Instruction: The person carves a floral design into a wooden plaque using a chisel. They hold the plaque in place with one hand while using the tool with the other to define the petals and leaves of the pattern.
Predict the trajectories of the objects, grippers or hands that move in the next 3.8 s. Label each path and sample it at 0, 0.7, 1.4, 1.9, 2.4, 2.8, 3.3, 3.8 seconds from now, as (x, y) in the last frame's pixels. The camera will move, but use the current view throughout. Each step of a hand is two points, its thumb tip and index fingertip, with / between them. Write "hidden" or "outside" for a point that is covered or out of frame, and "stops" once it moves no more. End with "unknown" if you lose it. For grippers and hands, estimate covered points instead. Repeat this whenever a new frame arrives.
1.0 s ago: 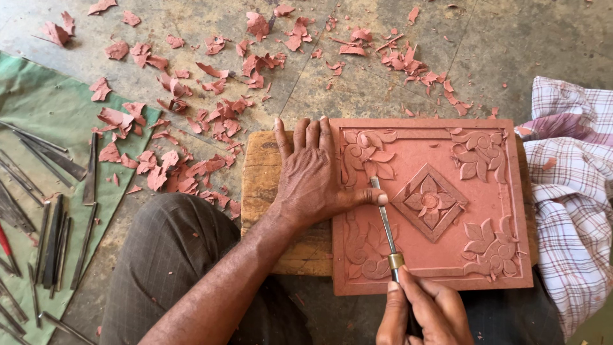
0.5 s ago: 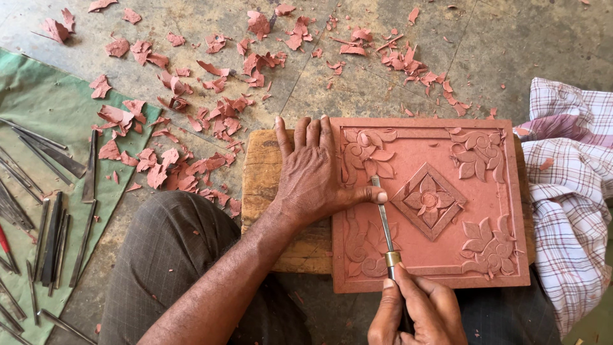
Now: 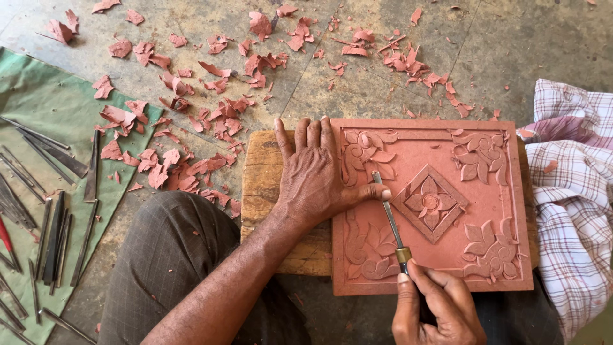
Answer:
chisel with brass ferrule and black handle: (401, 249) (402, 251) (411, 236) (415, 224) (444, 238) (408, 237) (420, 223) (415, 249)
left hand: (388, 201)/(320, 120) (388, 203)/(319, 119) (388, 194)/(317, 119) (388, 182)/(318, 118) (371, 149)/(316, 122) (391, 198)/(316, 121) (389, 191)/(313, 121) (385, 213)/(321, 119)
right hand: (404, 276)/(412, 262) (405, 280)/(413, 265) (420, 261)/(425, 245) (428, 248)/(431, 232) (452, 278)/(460, 253) (418, 262)/(425, 245) (436, 250)/(433, 233) (422, 283)/(428, 262)

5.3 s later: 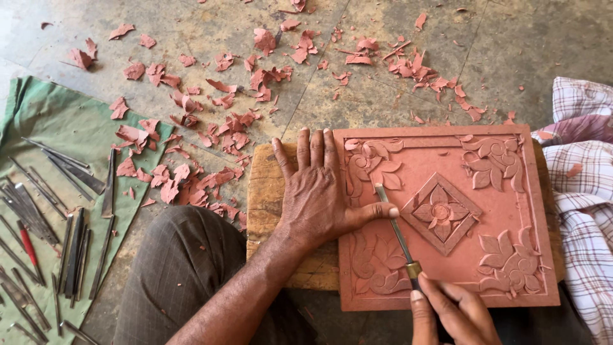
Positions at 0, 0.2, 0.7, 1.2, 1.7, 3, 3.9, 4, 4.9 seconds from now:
chisel with brass ferrule and black handle: (411, 264) (411, 264) (414, 244) (407, 268) (405, 247) (426, 248) (428, 253) (409, 261) (408, 257)
left hand: (393, 218)/(324, 134) (394, 217)/(325, 133) (393, 205)/(323, 132) (392, 217)/(324, 134) (391, 205)/(324, 133) (392, 214)/(323, 133) (392, 221)/(323, 134) (393, 220)/(324, 134) (392, 213)/(323, 134)
right hand: (418, 293)/(426, 275) (416, 292)/(424, 276) (424, 278)/(429, 259) (412, 297)/(420, 279) (413, 275)/(417, 257) (434, 282)/(440, 262) (432, 291)/(442, 267) (418, 292)/(426, 272) (417, 286)/(423, 267)

